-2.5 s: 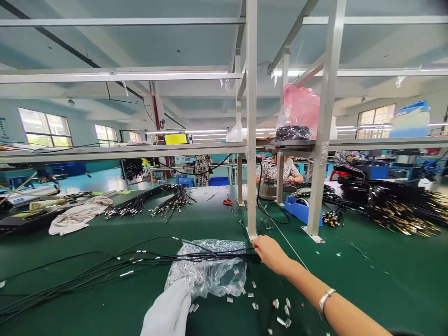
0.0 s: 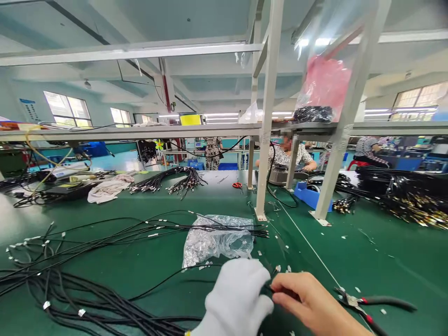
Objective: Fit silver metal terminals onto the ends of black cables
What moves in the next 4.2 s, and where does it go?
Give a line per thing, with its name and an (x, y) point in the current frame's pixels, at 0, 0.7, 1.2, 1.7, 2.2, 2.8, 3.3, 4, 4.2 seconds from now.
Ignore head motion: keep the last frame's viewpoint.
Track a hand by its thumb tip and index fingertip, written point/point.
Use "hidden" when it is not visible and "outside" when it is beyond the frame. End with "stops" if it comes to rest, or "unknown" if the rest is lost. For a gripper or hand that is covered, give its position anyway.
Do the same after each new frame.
black cable: (175, 273) (169, 280) (173, 282) (177, 283) (192, 266) (196, 268) (190, 262) (184, 263) (184, 265)
left hand: (253, 283)/(257, 278) (271, 294)/(264, 293) unknown

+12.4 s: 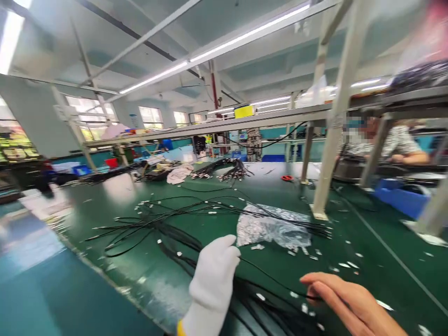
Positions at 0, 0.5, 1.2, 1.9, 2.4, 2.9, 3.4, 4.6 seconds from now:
black cable: (249, 263) (240, 229) (244, 223) (247, 221) (246, 223) (248, 221) (252, 219) (253, 218)
left hand: (229, 256)/(237, 255) (273, 243)/(282, 233) (307, 257)/(312, 257) (324, 266)/(333, 280) (329, 271)/(336, 280) (324, 258)/(330, 268) (327, 260)/(331, 268) (326, 261)/(334, 269)

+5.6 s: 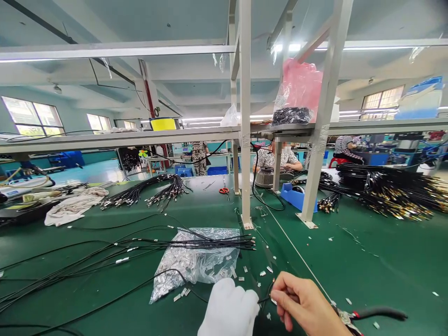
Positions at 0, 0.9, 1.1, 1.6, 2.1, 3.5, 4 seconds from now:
silver metal terminal: (272, 299) hidden hidden (275, 275) (277, 287) (280, 288) (277, 292)
right hand: (265, 291)/(275, 304) (285, 262)/(283, 273) (273, 262)/(271, 265) (271, 265)/(270, 271) (273, 279)/(277, 288) (278, 282)/(274, 284) (277, 285)/(274, 290)

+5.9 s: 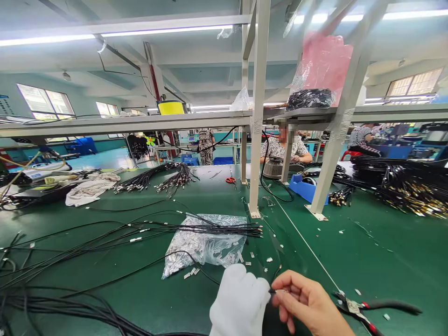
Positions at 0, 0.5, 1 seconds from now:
right hand: (270, 292)/(273, 292) (282, 287)/(285, 290) (284, 287)/(288, 294)

